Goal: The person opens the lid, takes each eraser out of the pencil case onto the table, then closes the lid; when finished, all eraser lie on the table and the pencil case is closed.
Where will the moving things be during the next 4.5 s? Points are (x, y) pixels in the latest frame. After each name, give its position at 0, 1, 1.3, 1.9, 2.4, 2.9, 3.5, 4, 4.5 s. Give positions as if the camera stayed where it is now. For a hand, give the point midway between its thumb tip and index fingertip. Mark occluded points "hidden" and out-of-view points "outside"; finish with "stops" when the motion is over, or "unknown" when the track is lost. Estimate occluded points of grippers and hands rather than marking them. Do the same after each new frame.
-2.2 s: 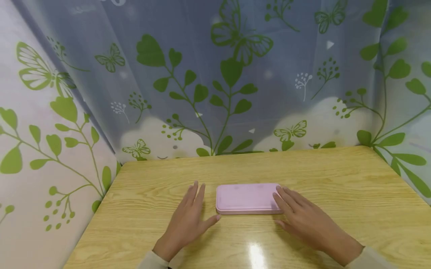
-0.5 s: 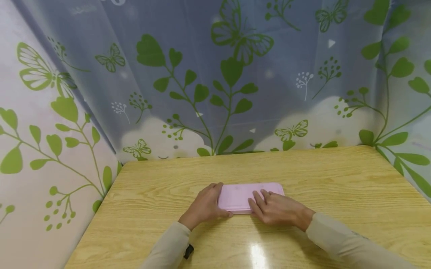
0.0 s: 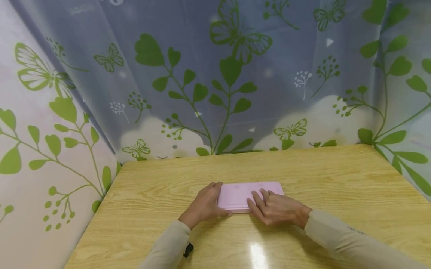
pink pencil case: (251, 197) (251, 197) (250, 197) (249, 196) (250, 193) (249, 187) stops
long white eraser: hidden hidden hidden hidden (266, 192) (266, 192) (266, 192) (266, 191) (287, 181)
left hand: (226, 194) (227, 195) (228, 194) (219, 183) (221, 181) (222, 179) stops
right hand: (251, 202) (250, 201) (252, 197) (258, 183) (274, 171) (280, 175) (269, 189) (270, 189) (288, 181)

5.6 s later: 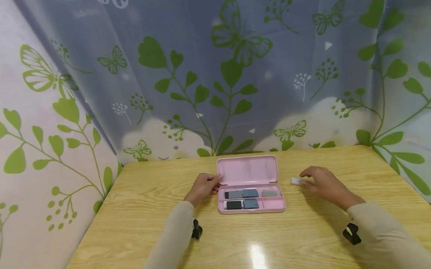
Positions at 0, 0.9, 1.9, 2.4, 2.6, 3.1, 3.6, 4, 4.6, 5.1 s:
gray-green eraser: (269, 193) (269, 193) (266, 195) (268, 191) (277, 186) (307, 182) (322, 186) (325, 187) stops
right hand: (295, 178) (267, 191) (266, 192) (268, 189) (276, 185) (302, 181) (318, 183) (321, 184) (306, 179) (271, 188)

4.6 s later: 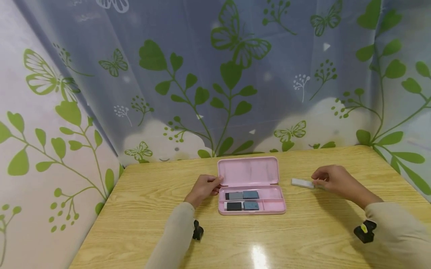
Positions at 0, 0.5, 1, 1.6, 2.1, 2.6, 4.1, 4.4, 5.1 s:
blue eraser: (251, 194) (251, 194) (251, 194) (249, 194) (251, 193) (268, 185) (298, 194) stops
right hand: (307, 180) (271, 188) (254, 193) (251, 192) (253, 191) (270, 185) (295, 187) (282, 187) (248, 201)

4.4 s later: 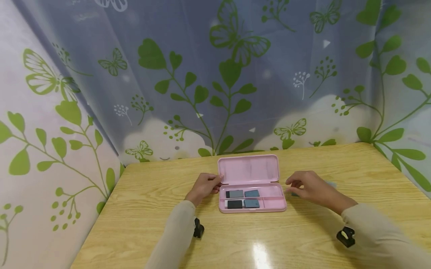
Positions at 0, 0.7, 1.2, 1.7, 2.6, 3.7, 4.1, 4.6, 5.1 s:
blue eraser: (252, 203) (252, 203) (251, 202) (251, 201) (252, 203) (254, 203) (271, 193) (306, 192) (323, 196)
right hand: (283, 185) (248, 199) (242, 202) (245, 202) (247, 202) (249, 196) (264, 186) (296, 184) (311, 188)

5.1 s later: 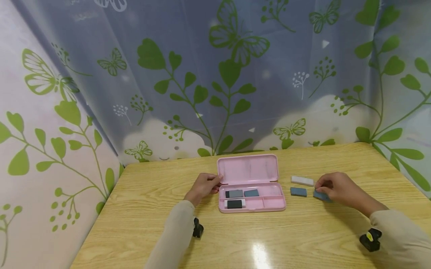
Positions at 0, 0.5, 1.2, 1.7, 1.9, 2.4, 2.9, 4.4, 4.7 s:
blue eraser: (251, 193) (251, 193) (251, 193) (250, 193) (250, 192) (251, 192) (257, 188) (301, 172) (302, 173)
right hand: (310, 187) (307, 183) (267, 184) (252, 189) (252, 190) (253, 189) (258, 184) (300, 169) (300, 170)

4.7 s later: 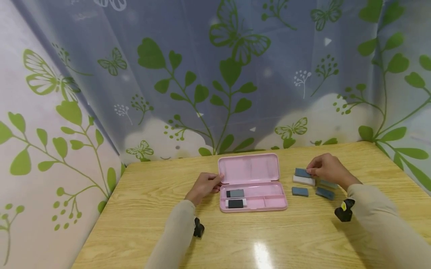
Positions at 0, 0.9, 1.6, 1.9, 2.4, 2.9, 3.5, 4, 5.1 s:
gray eraser: (237, 193) (237, 193) (237, 193) (237, 193) (236, 193) (236, 193) (236, 192) (244, 185) (288, 193)
right hand: (302, 169) (298, 166) (264, 180) (250, 186) (238, 188) (237, 189) (239, 187) (247, 181) (287, 186)

